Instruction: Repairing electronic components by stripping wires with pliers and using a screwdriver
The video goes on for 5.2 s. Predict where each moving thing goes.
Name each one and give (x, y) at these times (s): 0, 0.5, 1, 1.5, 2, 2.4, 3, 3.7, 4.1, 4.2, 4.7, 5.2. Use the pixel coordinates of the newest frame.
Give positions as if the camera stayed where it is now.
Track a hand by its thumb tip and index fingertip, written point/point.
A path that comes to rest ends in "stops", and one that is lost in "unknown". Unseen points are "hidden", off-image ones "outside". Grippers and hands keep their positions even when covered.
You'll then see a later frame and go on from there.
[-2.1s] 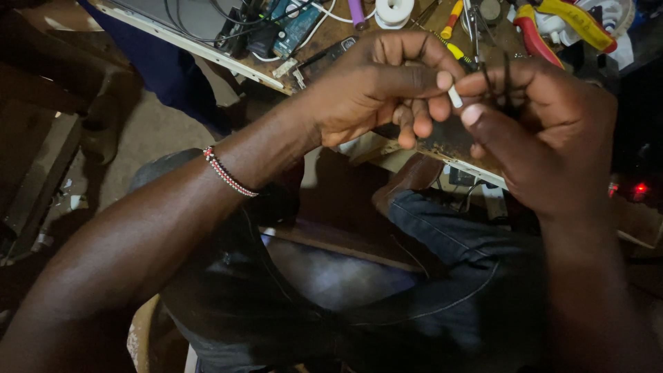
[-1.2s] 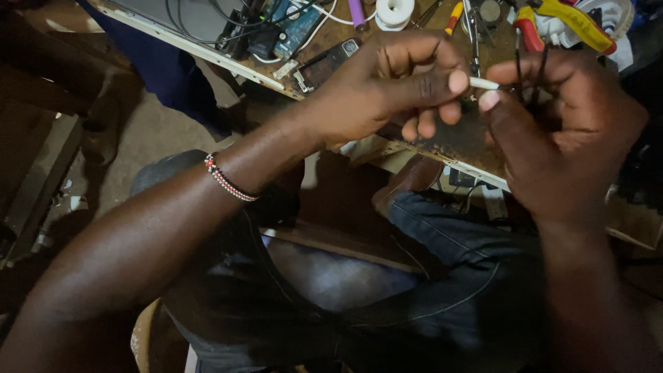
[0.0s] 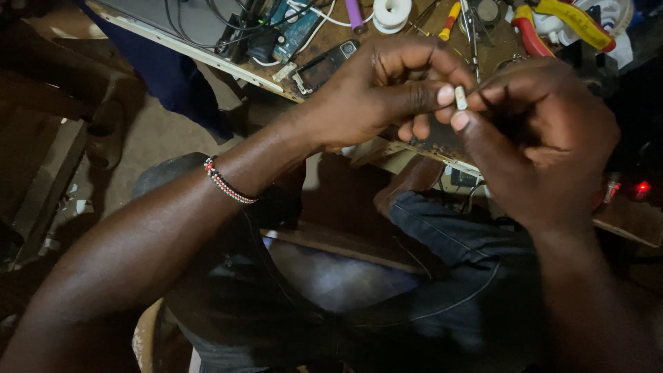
small white connector piece: (461, 98) (462, 100) (462, 99) (456, 97) (455, 96) (454, 98) (458, 95) (438, 55) (435, 62) (434, 68) (446, 101) (432, 38)
black tweezers: (510, 96) (505, 106) (499, 116) (494, 114) (490, 113) (490, 114) (489, 94) (479, 79) (487, 65) (493, 61) (486, 99) (496, 74)
left hand: (456, 94)/(468, 89) (456, 97)/(469, 96) (454, 97)/(465, 92) (453, 93)/(461, 91) (453, 94)/(462, 93) (452, 95)/(459, 94) (458, 107)/(466, 105) (437, 70)/(437, 64) (439, 74)/(430, 73) (437, 84)/(429, 78) (457, 115)/(448, 102) (420, 41)/(431, 26)
right hand: (463, 102)/(490, 99) (464, 106)/(493, 97) (461, 101)/(495, 96) (459, 105)/(485, 99) (455, 103)/(479, 96) (454, 105)/(479, 96) (457, 100)/(472, 95) (472, 89)/(477, 78) (477, 86)/(495, 77) (481, 81)/(498, 73) (450, 107)/(460, 97) (494, 92)/(498, 56)

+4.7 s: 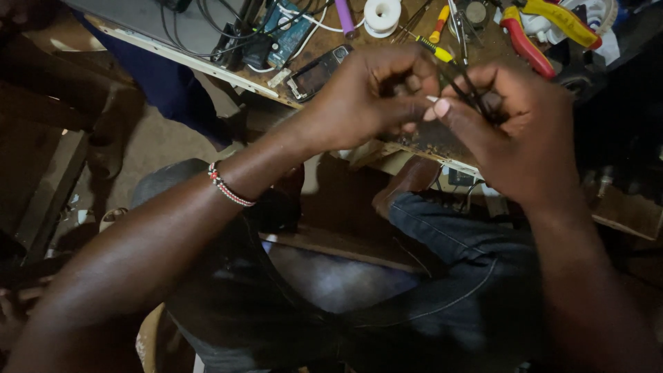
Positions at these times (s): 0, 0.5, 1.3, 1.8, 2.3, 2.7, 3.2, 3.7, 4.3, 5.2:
small white connector piece: (433, 99) (415, 39) (409, 47) (415, 53) (414, 44) (413, 44) (417, 48) (414, 52) (409, 66) (406, 46)
black tweezers: (471, 96) hidden hidden hidden hidden hidden hidden hidden (448, 99) hidden
left hand: (443, 112)/(434, 100) (404, 43)/(414, 27) (400, 40)/(410, 34) (412, 42)/(419, 39) (407, 41)/(420, 30) (410, 42)/(422, 32) (414, 43)/(420, 45) (408, 47)/(411, 62) (405, 55)/(399, 76) (407, 53)/(418, 44)
right hand: (437, 105)/(447, 95) (477, 89)/(480, 54) (462, 107)/(470, 84) (457, 109)/(469, 84) (445, 108)/(466, 100) (446, 109)/(465, 101) (446, 106)/(468, 99) (441, 109)/(464, 100) (438, 114)/(458, 112) (437, 106)/(459, 100)

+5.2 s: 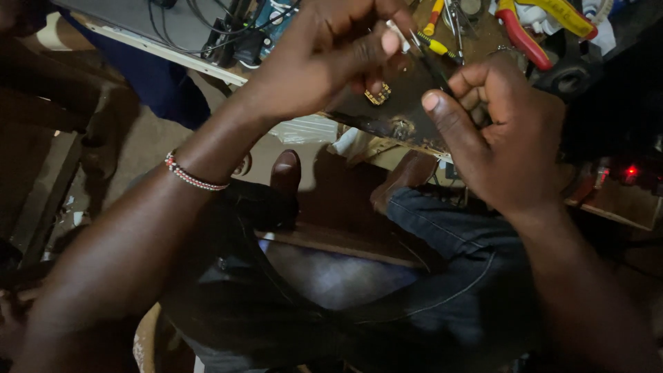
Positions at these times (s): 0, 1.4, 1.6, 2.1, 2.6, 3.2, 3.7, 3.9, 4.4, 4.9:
black tweezers: (437, 77) (437, 78) (436, 78) hidden hidden (435, 88) (431, 101) stops
left hand: (399, 44)/(411, 35) (405, 52)/(414, 46) (399, 47)/(410, 47) (351, 18)/(359, 12) outside/(361, 10) outside/(354, 17) (372, 5)/(347, 34) (389, 14)/(375, 1) (399, 45)/(349, 58) (406, 51)/(365, 62)
right hand: (431, 99)/(454, 92) (431, 96)/(446, 102) (432, 97)/(444, 99) (468, 93)/(482, 91) (454, 103)/(461, 107) (439, 100)/(433, 55) (589, 30)/(587, 22) (594, 31)/(590, 32) (516, 69)/(518, 59) (522, 65)/(518, 61)

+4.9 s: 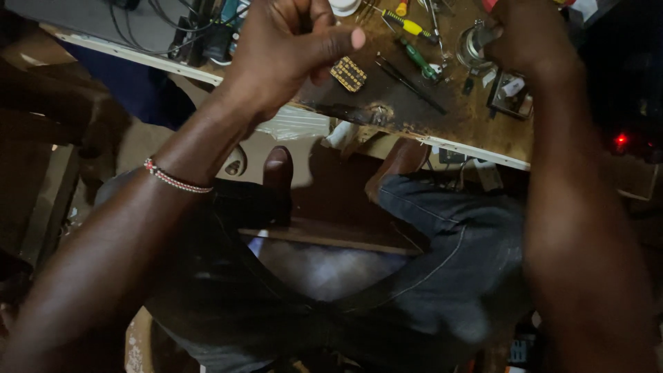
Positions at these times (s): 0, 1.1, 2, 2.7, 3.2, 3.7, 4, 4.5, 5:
small white connector piece: hidden hidden outside (327, 16) (332, 22) (319, 15) (322, 9) outside hidden
red and yellow pliers: (491, 4) (491, 4) (491, 4) (491, 4) outside outside outside hidden hidden
left hand: (363, 36)/(322, 51) (352, 34)/(329, 47) (310, 5)/outside (332, 20)/(341, 15) (336, 28)/(344, 18) (327, 19)/(337, 19) (322, 13)/(338, 9) outside outside
right hand: (505, 42)/(500, 38) outside/(529, 4) (487, 6)/outside (488, 4)/(504, 1) (478, 6)/(501, 2) outside outside outside (398, 42)/(412, 46)

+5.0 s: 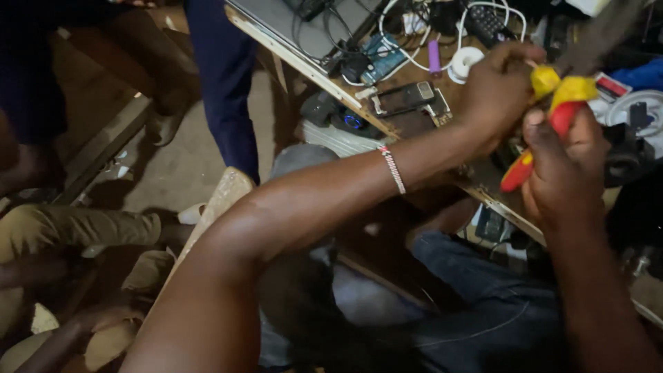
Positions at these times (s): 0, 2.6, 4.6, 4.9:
small white connector piece: hidden (281, 270) (334, 280) (328, 267)
red and yellow pliers: (561, 89) (361, 346) stops
left hand: (530, 75)/(543, 56) (266, 254)/(292, 265) (328, 269)/(350, 277) (324, 252)/(345, 266)
right hand: (534, 113)/(545, 120) (422, 372)/outside outside (381, 351)/outside

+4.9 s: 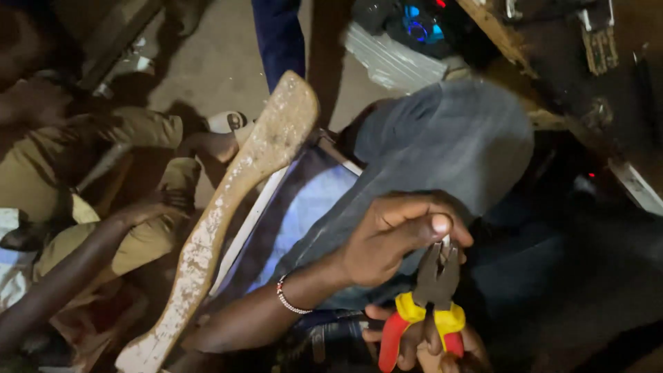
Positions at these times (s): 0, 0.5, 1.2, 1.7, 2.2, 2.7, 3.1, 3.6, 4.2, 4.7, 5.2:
small white connector piece: (445, 241) (461, 260) (458, 257) outside hidden hidden hidden outside outside outside outside
red and yellow pliers: (431, 312) (434, 325) (441, 324) outside (607, 202) (607, 200) (602, 195) (628, 194) (636, 201) (629, 206) (637, 209)
left hand: (447, 223)/(466, 242) (467, 239)/(484, 257) (469, 236)/(481, 253) outside outside outside outside outside outside outside outside
right hand: (453, 321)/(439, 353) (451, 341)/(407, 345) outside/(435, 370) outside/(615, 343) (558, 235)/(552, 224) (554, 230)/(548, 229) (550, 232)/(546, 237) (593, 243)/(555, 208) (613, 257)/(570, 232) (602, 258)/(562, 234) (606, 262)/(570, 240)

